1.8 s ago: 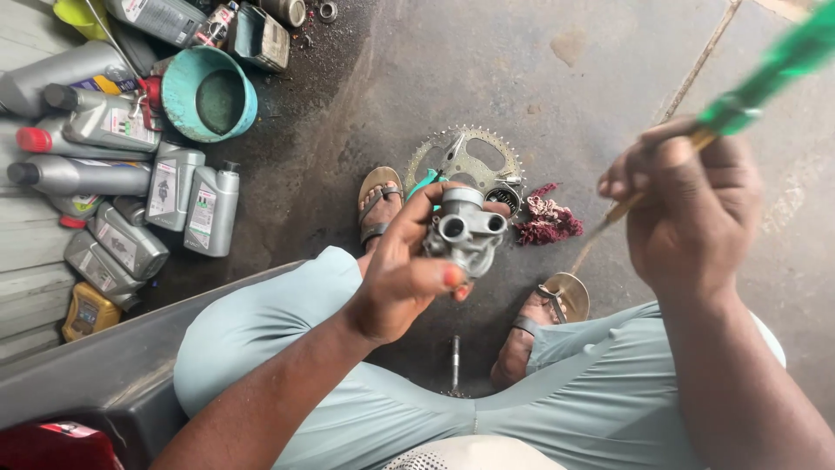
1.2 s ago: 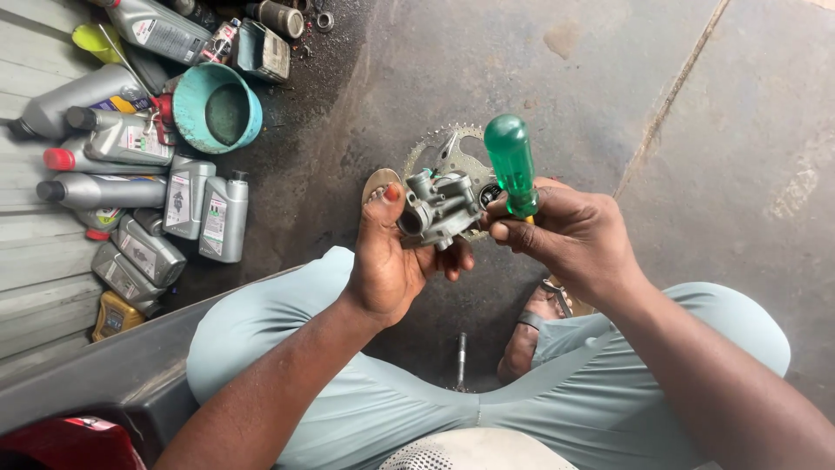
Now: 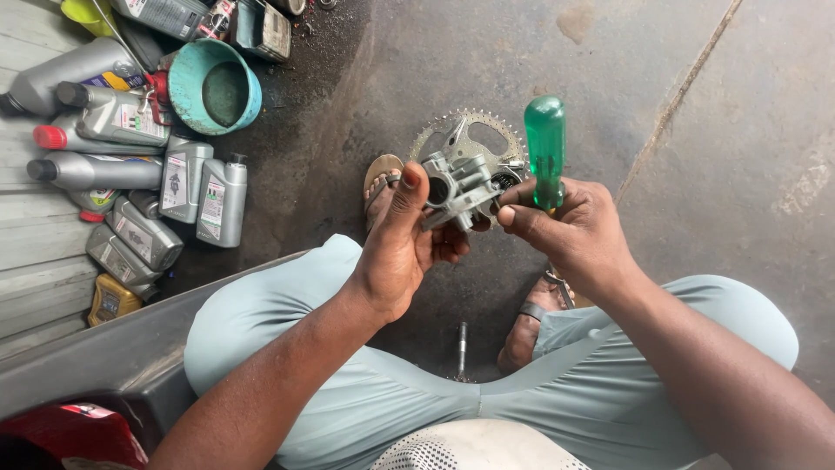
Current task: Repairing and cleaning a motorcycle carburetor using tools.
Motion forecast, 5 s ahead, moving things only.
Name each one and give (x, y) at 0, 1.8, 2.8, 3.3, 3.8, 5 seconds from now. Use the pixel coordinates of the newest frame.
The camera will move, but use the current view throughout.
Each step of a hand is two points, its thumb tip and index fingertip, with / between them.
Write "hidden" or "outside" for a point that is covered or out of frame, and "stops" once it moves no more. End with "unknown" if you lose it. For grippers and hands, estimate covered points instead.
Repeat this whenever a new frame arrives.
grey metal carburetor body: (459, 191) (475, 172) (453, 158) (453, 156) (464, 166) (444, 155)
green-handled screwdriver with yellow shaft: (549, 196) (543, 166) (621, 96) (581, 103) (491, 214) (442, 223)
left hand: (397, 180)/(461, 204) (451, 157)/(463, 162) (434, 150)/(469, 156) (425, 159)/(470, 151) (428, 187)/(469, 157) (414, 163)/(458, 145)
right hand: (504, 217)/(501, 210) (516, 196)/(514, 192) (577, 117)/(568, 115) (554, 129)/(549, 108) (512, 196)/(498, 195) (631, 83)/(674, 48)

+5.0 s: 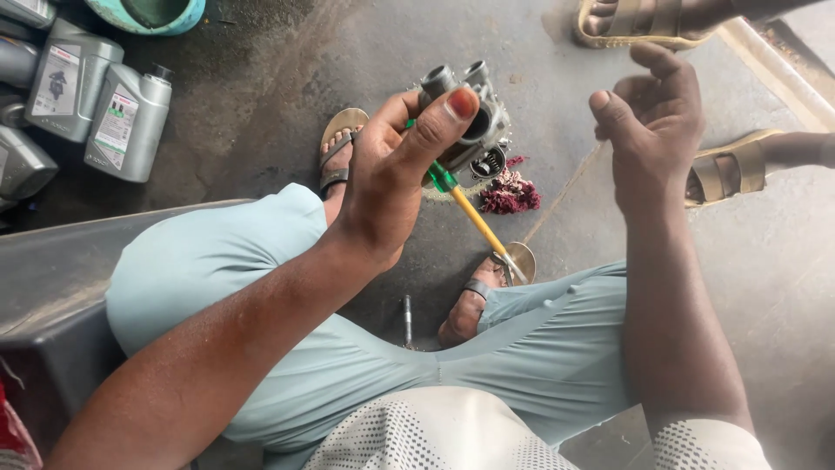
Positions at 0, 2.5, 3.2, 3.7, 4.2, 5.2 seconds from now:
grey metal carburetor body: (470, 115) (510, 102) (558, 106) (539, 93) (526, 99) (503, 76)
green-handled screwdriver with yellow shaft: (450, 187) (524, 210) (562, 234) (554, 218) (552, 222) (441, 161)
black smartphone: hidden (584, 459) (654, 445) outside outside outside
left hand: (462, 107)/(466, 115) (456, 83)/(506, 70) (513, 114)/(531, 86) (482, 110)/(519, 84) (466, 126)/(501, 65) (461, 122)/(504, 94)
right hand: (606, 102)/(642, 81) outside/(594, 469) (685, 464)/(672, 446) outside outside outside

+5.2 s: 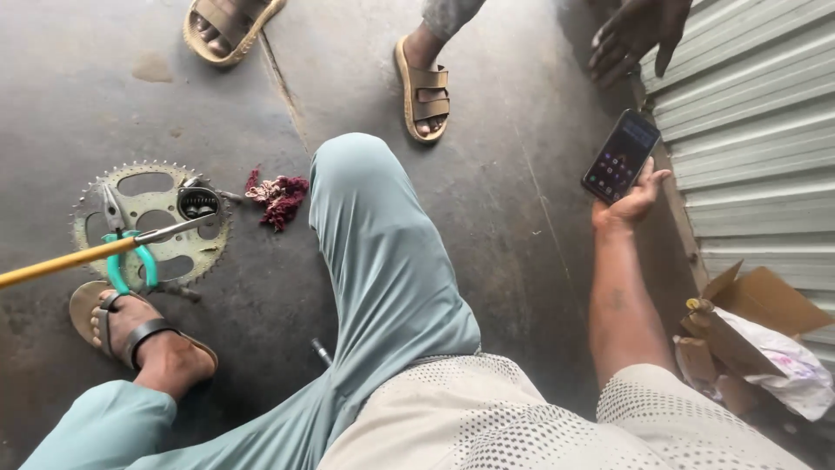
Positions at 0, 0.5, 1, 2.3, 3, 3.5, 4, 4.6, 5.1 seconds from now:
grey metal carburetor body: outside outside outside outside (21, 219) (39, 229) (7, 229) outside outside
green-handled screwdriver with yellow shaft: (33, 270) outside outside hidden outside outside outside hidden hidden
left hand: outside/(10, 186) outside outside outside (56, 239)/(27, 204) (89, 235)/(9, 212) (37, 233)/(7, 221) outside/(10, 219) outside/(14, 217)
right hand: (674, 173)/(654, 153) (575, 110)/(553, 100) (610, 129)/(598, 122) (161, 63)/(129, 40) (196, 62)/(198, 25) (135, 119)/(123, 75) (152, 102)/(134, 71) (98, 101)/(95, 71) (96, 93)/(115, 91)

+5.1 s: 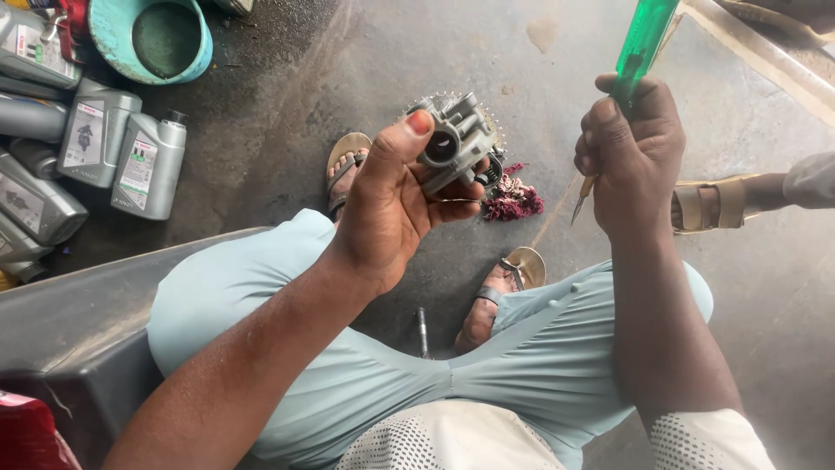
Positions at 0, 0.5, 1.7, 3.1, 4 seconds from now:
grey metal carburetor body: (455, 146) (450, 144) (426, 163) (443, 184) (469, 202)
green-handled screwdriver with yellow shaft: (620, 104) (660, 111) (574, 161) stops
cylindrical throttle slide with needle: hidden hidden (506, 165) (535, 191) (551, 177)
left hand: (418, 123)/(462, 149) (408, 131)/(468, 127) (407, 132)/(433, 135) (412, 147)/(442, 168) (486, 235)/(474, 164)
right hand: (603, 102)/(601, 95) (640, 96)/(646, 99) (498, 171)/(490, 156) (532, 207)/(546, 186) (563, 189)/(559, 148)

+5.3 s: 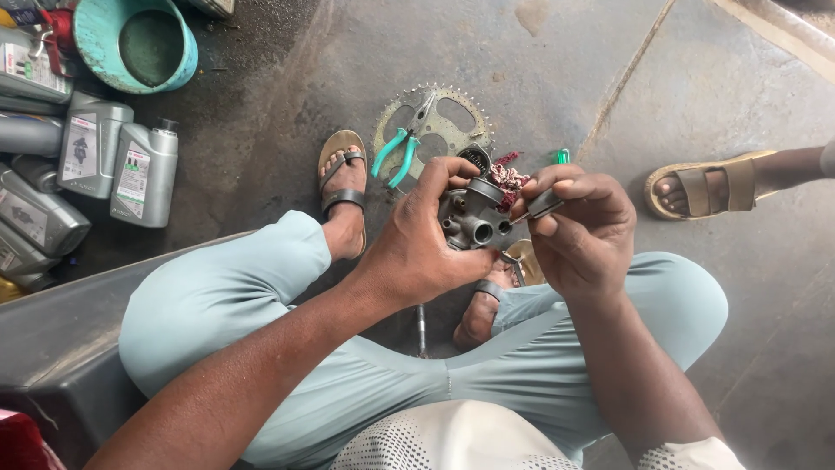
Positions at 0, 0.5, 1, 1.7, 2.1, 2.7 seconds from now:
grey metal carburetor body: (475, 215) (485, 232) (479, 218) (477, 226) (460, 193) (452, 186)
cylindrical throttle slide with needle: (541, 205) (580, 212) (573, 228) (586, 227) (580, 205) (560, 172)
left hand: (496, 256)/(467, 169) (491, 269)/(495, 169) (475, 254)/(480, 187) (493, 262)/(492, 195) (474, 233)/(469, 149) (470, 218)/(453, 159)
right hand: (546, 224)/(561, 196) (588, 234)/(607, 193) (572, 254)/(586, 219) (591, 251)/(602, 216) (583, 227)/(595, 195) (570, 184)/(573, 150)

